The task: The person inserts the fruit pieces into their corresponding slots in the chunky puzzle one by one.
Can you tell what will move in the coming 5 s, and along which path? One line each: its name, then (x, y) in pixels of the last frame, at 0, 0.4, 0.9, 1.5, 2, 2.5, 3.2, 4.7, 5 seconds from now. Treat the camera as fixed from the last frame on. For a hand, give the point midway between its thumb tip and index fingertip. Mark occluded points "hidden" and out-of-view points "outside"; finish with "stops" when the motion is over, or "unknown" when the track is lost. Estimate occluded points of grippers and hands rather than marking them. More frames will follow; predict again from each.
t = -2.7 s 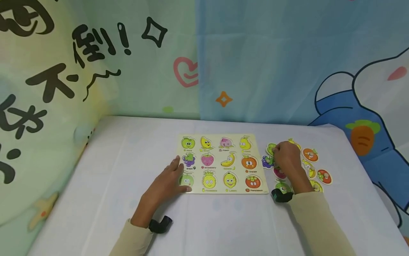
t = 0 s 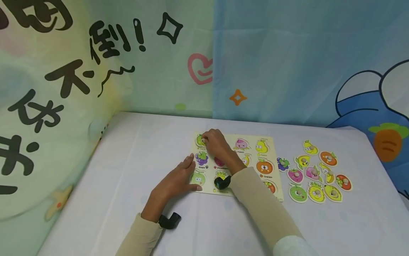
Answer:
yellow mango puzzle piece: (302, 161) (302, 161) (302, 161) (302, 161) (302, 161) (302, 161) (303, 161) (257, 144) (243, 142)
right hand: (211, 138) (211, 141) (212, 139) (228, 143) (254, 140) (284, 144) (309, 158) (265, 144) (251, 142)

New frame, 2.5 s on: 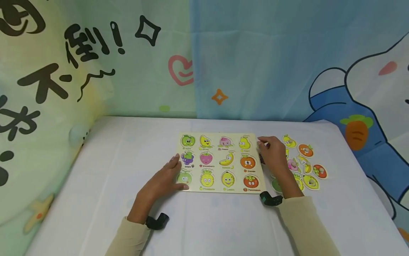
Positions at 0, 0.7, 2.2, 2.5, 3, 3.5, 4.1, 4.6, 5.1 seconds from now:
yellow mango puzzle piece: (283, 154) (283, 154) (240, 141) (227, 140) (215, 139) (208, 138) (204, 140) stops
right hand: (265, 139) (289, 151) (247, 141) (234, 139) (223, 139) (217, 138) (213, 139) stops

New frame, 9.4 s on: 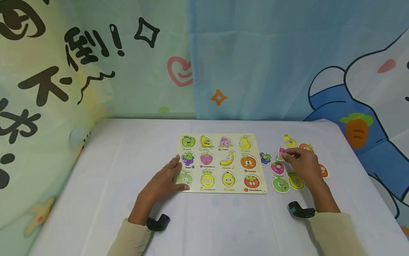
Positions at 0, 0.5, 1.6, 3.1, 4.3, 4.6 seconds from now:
pink peach puzzle piece: (282, 154) (262, 143) (225, 139) stops
right hand: (288, 151) (269, 142) (233, 137) (231, 140) (250, 141) (258, 141)

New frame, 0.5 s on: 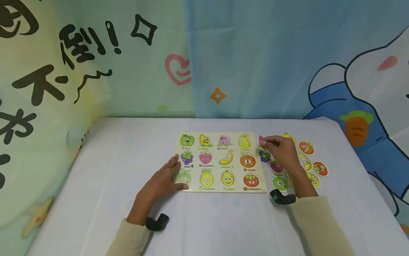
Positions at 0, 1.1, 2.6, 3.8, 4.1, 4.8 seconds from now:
pink peach puzzle piece: (261, 142) (224, 137) stops
right hand: (268, 140) (232, 135) (230, 139) (250, 140) (258, 140) (285, 131)

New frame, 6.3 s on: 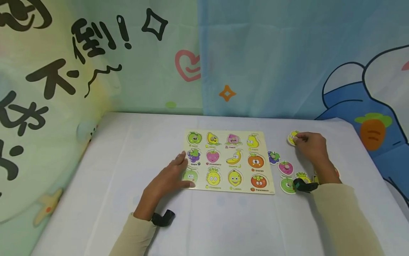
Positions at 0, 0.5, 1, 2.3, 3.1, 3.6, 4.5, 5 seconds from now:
yellow pear puzzle piece: (293, 138) (276, 137) (265, 137) (253, 140) stops
right hand: (301, 137) (283, 136) (272, 136) (259, 140) (259, 140) (267, 137) (280, 149) (278, 156)

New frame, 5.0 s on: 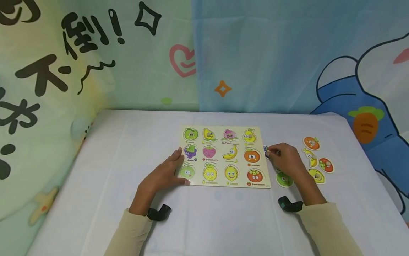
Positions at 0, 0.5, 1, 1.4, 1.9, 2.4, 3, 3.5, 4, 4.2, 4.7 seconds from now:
purple grape puzzle piece: (268, 151) (270, 150) (269, 148) (262, 143) (247, 140) (233, 141) (222, 143) (212, 143) (203, 144) (197, 146) (190, 150)
right hand: (274, 151) (276, 148) (276, 145) (269, 141) (255, 139) (241, 140) (230, 142) (220, 141) (211, 142) (206, 143) (199, 146)

